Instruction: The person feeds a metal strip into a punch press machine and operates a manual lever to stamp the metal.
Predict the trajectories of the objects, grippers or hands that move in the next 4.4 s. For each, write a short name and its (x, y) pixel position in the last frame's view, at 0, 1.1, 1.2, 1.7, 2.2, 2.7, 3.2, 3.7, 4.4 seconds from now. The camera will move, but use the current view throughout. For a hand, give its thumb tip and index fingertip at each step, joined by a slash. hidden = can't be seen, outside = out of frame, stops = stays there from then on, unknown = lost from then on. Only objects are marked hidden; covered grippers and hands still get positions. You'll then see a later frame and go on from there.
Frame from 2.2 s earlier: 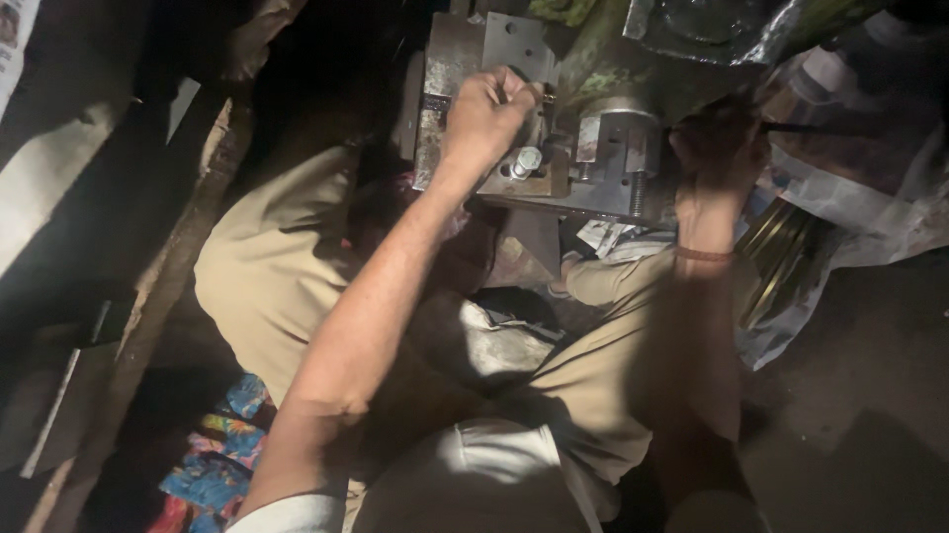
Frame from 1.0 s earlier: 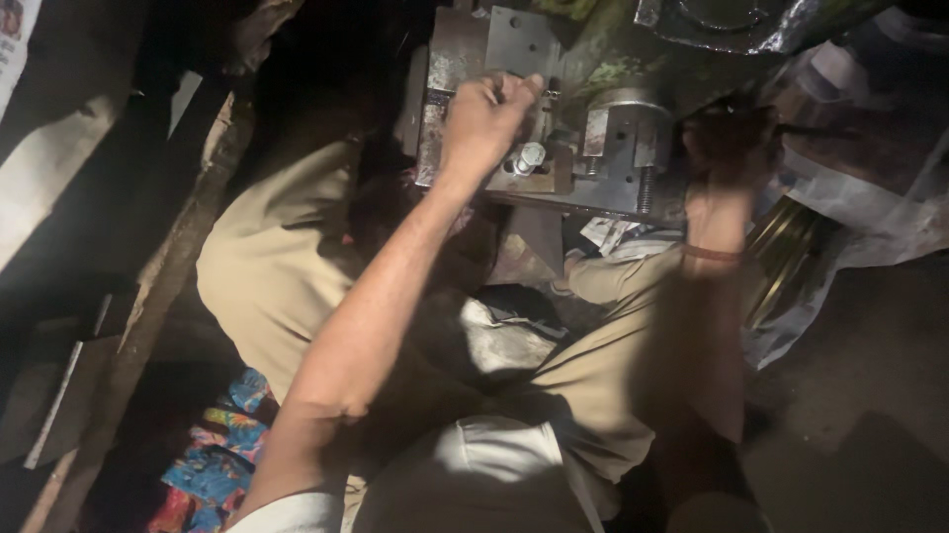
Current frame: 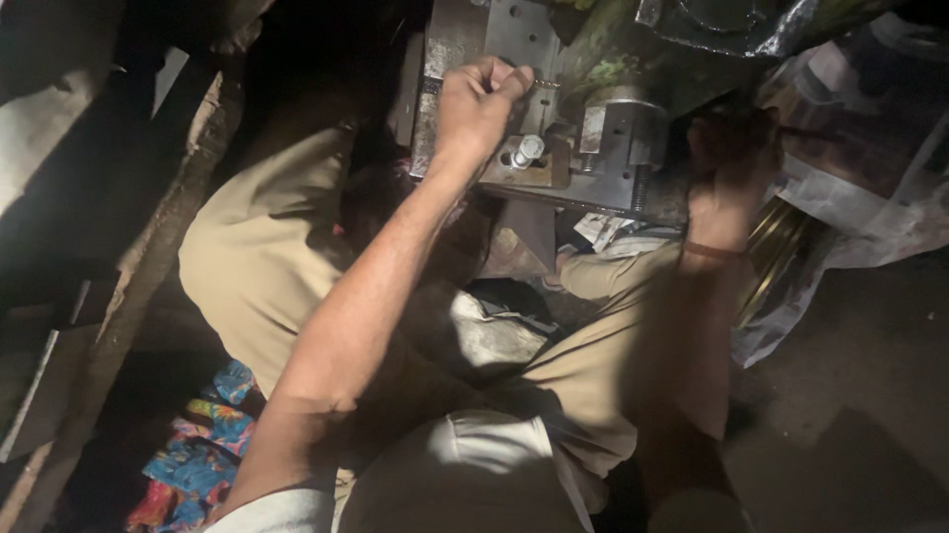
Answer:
right hand: (781, 117)/(744, 121) (762, 117)/(735, 99) (761, 123)/(737, 99) (766, 120)/(740, 112) (768, 114)/(739, 103) (751, 115)/(740, 97) (770, 113)/(737, 111) (771, 118)/(743, 90) (751, 125)/(726, 103)

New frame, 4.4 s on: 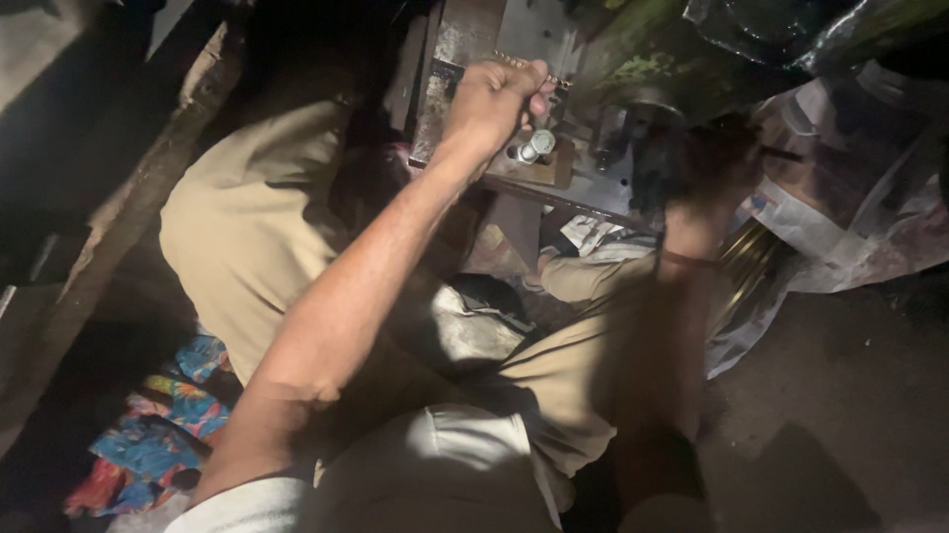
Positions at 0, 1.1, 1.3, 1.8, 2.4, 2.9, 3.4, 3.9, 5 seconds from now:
right hand: (750, 146)/(729, 122) (755, 139)/(725, 130) (754, 142)/(728, 124) (758, 148)/(730, 126) (720, 143)/(713, 128) (751, 138)/(722, 115) (756, 145)/(730, 124) (752, 149)/(724, 127) (742, 148)/(729, 129)

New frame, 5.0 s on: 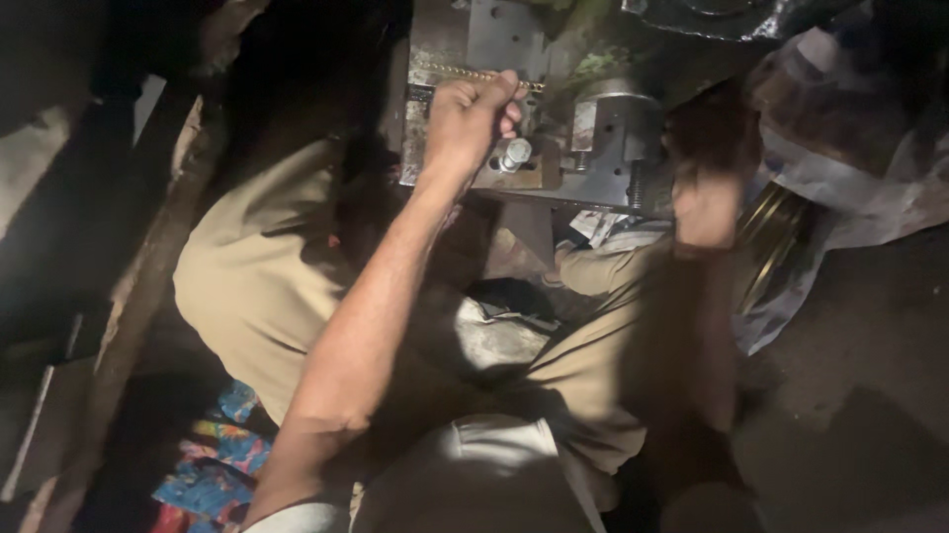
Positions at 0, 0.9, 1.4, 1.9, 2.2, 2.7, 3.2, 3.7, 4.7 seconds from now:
thin brass strip: (529, 84) (531, 83) (534, 83) (525, 85) (527, 82) (528, 84) (525, 87) (520, 91) (496, 88)
right hand: (739, 113)/(719, 97) (746, 126)/(706, 108) (744, 115)/(711, 108) (740, 117)/(708, 114) (735, 119)/(710, 112) (740, 116)/(712, 107) (739, 129)/(707, 108) (734, 123)/(708, 117) (716, 124)/(703, 112)

